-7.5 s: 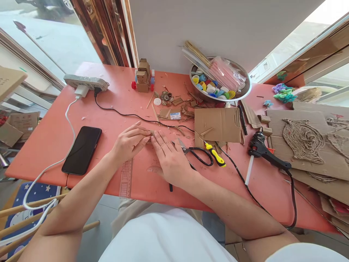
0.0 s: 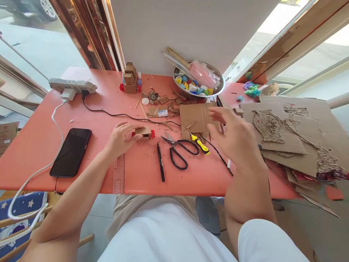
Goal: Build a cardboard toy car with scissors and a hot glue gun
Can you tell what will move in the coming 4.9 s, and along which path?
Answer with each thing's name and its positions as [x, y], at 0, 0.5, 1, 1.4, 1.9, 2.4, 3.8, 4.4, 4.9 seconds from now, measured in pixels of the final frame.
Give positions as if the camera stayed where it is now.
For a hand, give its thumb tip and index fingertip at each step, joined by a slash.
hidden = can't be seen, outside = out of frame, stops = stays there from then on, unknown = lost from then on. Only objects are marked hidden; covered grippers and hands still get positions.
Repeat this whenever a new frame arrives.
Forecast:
black hot glue gun: hidden hidden hidden [173, 137] [156, 137] [155, 137] [158, 141] [159, 143] [160, 145]
left hand: [144, 134]/[143, 129] [138, 132]/[141, 127] [139, 131]/[139, 130] [140, 126]/[139, 131] [140, 124]/[136, 133] [139, 124]/[136, 133] [138, 124]/[137, 133] stops

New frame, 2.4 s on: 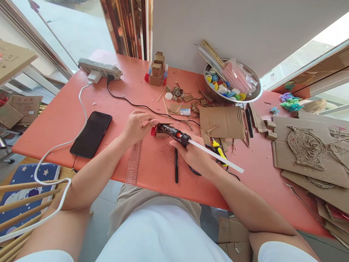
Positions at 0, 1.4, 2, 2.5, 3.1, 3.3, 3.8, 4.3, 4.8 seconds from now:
black hot glue gun: [177, 135] [179, 140] [180, 143] [181, 144] [190, 137] [190, 137] [191, 137] [192, 138] [195, 139]
right hand: [166, 135]/[179, 143] [165, 143]/[181, 149] [167, 142]/[184, 149] [167, 146]/[183, 152] [178, 139]/[188, 146] [177, 138]/[190, 145] [177, 137]/[193, 145] [181, 138]/[190, 146] [183, 139]/[196, 148]

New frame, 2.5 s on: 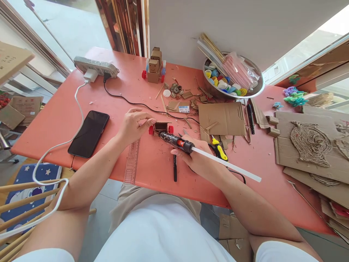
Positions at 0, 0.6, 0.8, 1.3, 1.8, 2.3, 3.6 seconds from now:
black hot glue gun: [179, 143] [189, 135] [188, 135] [189, 135] [191, 136] [193, 137] [185, 141]
right hand: [165, 144]/[182, 151] [176, 137]/[187, 144] [175, 136]/[189, 143] [176, 135]/[192, 143] [179, 136]/[189, 144] [181, 137]/[194, 146] [170, 142]/[186, 149]

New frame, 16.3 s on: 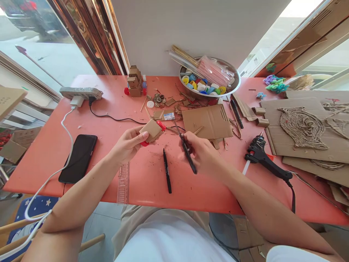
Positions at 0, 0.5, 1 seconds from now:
small cardboard car with red wheels: [152, 132] [141, 129] [150, 131]
black-handled scissors: [185, 146] [177, 156] [177, 156]
left hand: [153, 132]/[156, 135] [144, 129]/[140, 127] [147, 127]/[152, 126]
right hand: [168, 150]/[186, 149] [164, 162]/[182, 162] [162, 162]/[181, 161]

